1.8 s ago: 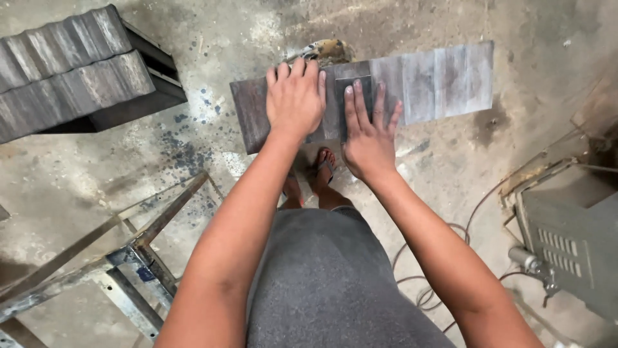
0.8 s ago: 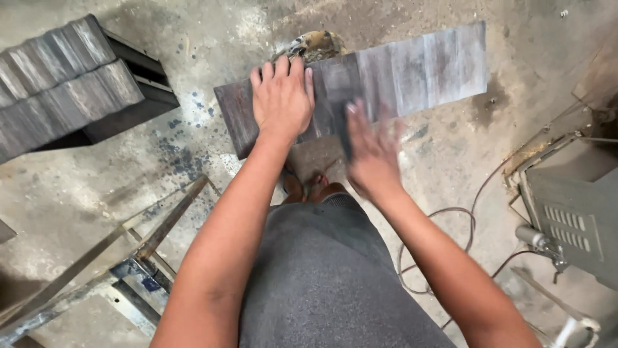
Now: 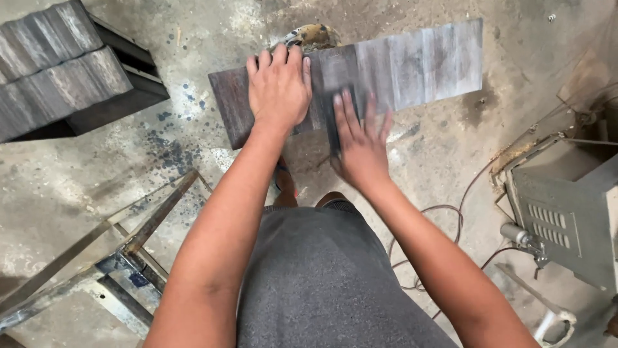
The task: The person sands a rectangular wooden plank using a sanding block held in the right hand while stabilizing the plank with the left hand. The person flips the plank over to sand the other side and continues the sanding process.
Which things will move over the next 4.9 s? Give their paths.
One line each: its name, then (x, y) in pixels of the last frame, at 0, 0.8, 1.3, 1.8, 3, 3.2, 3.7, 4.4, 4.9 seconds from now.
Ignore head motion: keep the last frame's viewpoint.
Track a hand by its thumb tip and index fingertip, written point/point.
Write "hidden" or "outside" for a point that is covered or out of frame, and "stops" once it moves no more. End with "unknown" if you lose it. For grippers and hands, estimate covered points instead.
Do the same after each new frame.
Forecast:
long gray-brown ridged plank: (350, 82) (352, 82) (354, 87) (361, 85) stops
black sanding block: (341, 118) (347, 125) (344, 99) (411, 165) (341, 136) (338, 139) (340, 139) (336, 132) (336, 129)
left hand: (307, 60)/(297, 61) (308, 60)/(299, 61) (309, 63)/(299, 61) (351, 147)/(340, 96) (307, 55)/(288, 73) (307, 52)/(289, 72) stops
right hand: (330, 157)/(338, 100) (342, 155)/(346, 101) (340, 128)/(340, 86) (413, 172)/(420, 162) (322, 150)/(334, 120) (320, 150)/(332, 120) (322, 149)/(333, 120) (325, 150)/(330, 116) (324, 148)/(329, 114)

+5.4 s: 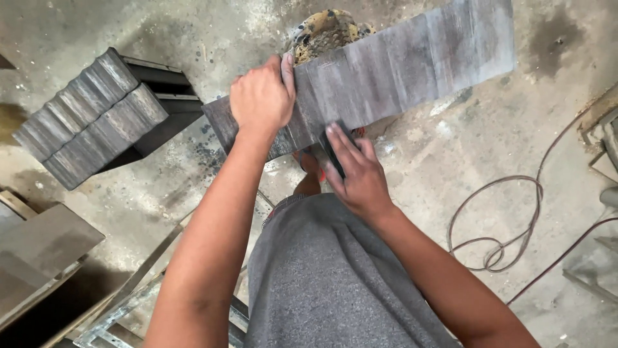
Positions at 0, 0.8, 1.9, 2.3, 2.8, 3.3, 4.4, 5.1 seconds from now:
long gray-brown ridged plank: (359, 83) (359, 81) (356, 81) (357, 79) (353, 82) (349, 85) stops
black sanding block: (338, 146) (337, 145) (346, 157) (337, 139) (344, 145) (359, 138) (356, 135) (344, 123)
left hand: (290, 55)/(278, 79) (290, 55)/(280, 80) (291, 55)/(283, 81) (291, 55)/(284, 80) (291, 53)/(284, 81) (295, 54)/(287, 79) stops
right hand: (326, 160)/(327, 126) (326, 160)/(334, 121) (340, 173)/(339, 135) (326, 154)/(331, 121) (335, 166)/(340, 126) (349, 164)/(351, 121) (350, 160)/(351, 118) (315, 161)/(340, 99)

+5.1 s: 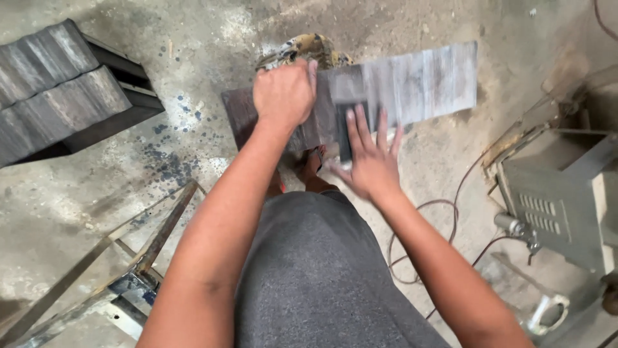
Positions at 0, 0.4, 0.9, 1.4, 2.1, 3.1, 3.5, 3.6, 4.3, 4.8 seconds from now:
long gray-brown ridged plank: (352, 100) (352, 99) (353, 105) (384, 116) (328, 51) (386, 82) (365, 81) (366, 82) (361, 82) (359, 84)
black sanding block: (352, 130) (351, 129) (428, 187) (511, 173) (492, 156) (423, 119) (396, 121) (395, 119) (400, 106) (400, 109)
left hand: (317, 62)/(301, 84) (315, 61)/(302, 81) (355, 77)/(323, 60) (397, 104)/(368, 102) (331, 62)/(313, 70) (393, 124)/(381, 122) (356, 47)/(330, 70) (355, 46)/(330, 71) (354, 44)/(330, 68) (354, 44)/(333, 64)
right hand: (322, 162)/(350, 109) (325, 164)/(349, 107) (422, 199)/(430, 184) (517, 163)/(515, 160) (498, 157)/(502, 150) (420, 143)/(411, 112) (386, 143)/(384, 106) (387, 143)/(385, 105) (372, 145)/(392, 90) (387, 130)/(392, 96)

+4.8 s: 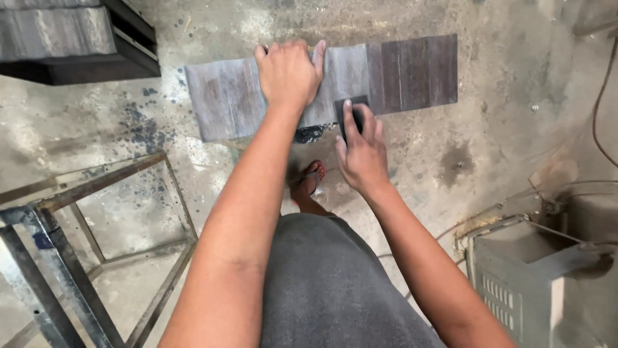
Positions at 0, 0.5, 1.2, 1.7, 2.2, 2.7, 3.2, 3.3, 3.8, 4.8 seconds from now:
black sanding block: (353, 119) (352, 120) (349, 130) (354, 142) (349, 123) (346, 119) (349, 122) (348, 126) (347, 118) (347, 124)
right hand: (338, 137)/(347, 102) (340, 140)/(345, 104) (339, 146)/(339, 107) (343, 163)/(346, 124) (336, 148)/(345, 104) (334, 148)/(341, 102) (339, 151)/(346, 110) (338, 149)/(343, 109) (337, 145)/(342, 101) (339, 149)/(338, 111)

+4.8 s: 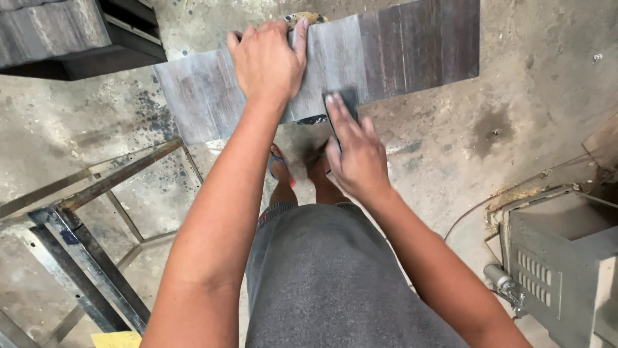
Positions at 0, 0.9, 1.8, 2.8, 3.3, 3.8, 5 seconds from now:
black sanding block: (341, 116) (350, 141) (344, 114) (352, 123) (353, 102) (369, 180) (350, 123)
left hand: (305, 20)/(287, 45) (304, 19)/(287, 44) (304, 18)/(289, 46) (307, 20)/(294, 34) (306, 18)/(291, 37) (335, 76)/(325, 24) (367, 128)/(349, 104)
right hand: (333, 145)/(329, 103) (343, 160)/(338, 118) (331, 142)/(335, 95) (343, 144)/(341, 98) (340, 134)/(343, 86) (369, 196)/(361, 164) (344, 25)/(354, 17)

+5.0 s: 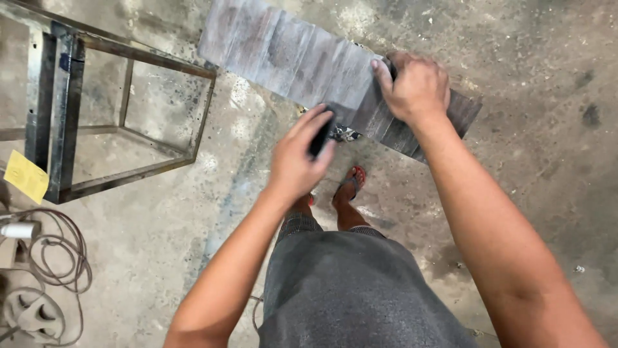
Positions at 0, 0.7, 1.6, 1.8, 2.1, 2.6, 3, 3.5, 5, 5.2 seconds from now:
black sanding block: (323, 130) (340, 131) (348, 127) (349, 132) (351, 128) (346, 140) (349, 129) (335, 125) (339, 129) (346, 118)
left hand: (332, 144)/(332, 116) (349, 154)/(348, 111) (357, 148)/(358, 114) (355, 150)/(357, 114) (360, 147)/(358, 112) (355, 156)/(356, 118) (357, 154)/(357, 115) (344, 154)/(341, 111) (345, 154)/(349, 116) (351, 148)/(355, 106)
right hand: (374, 62)/(389, 67) (374, 64)/(396, 80) (376, 62)/(398, 85) stops

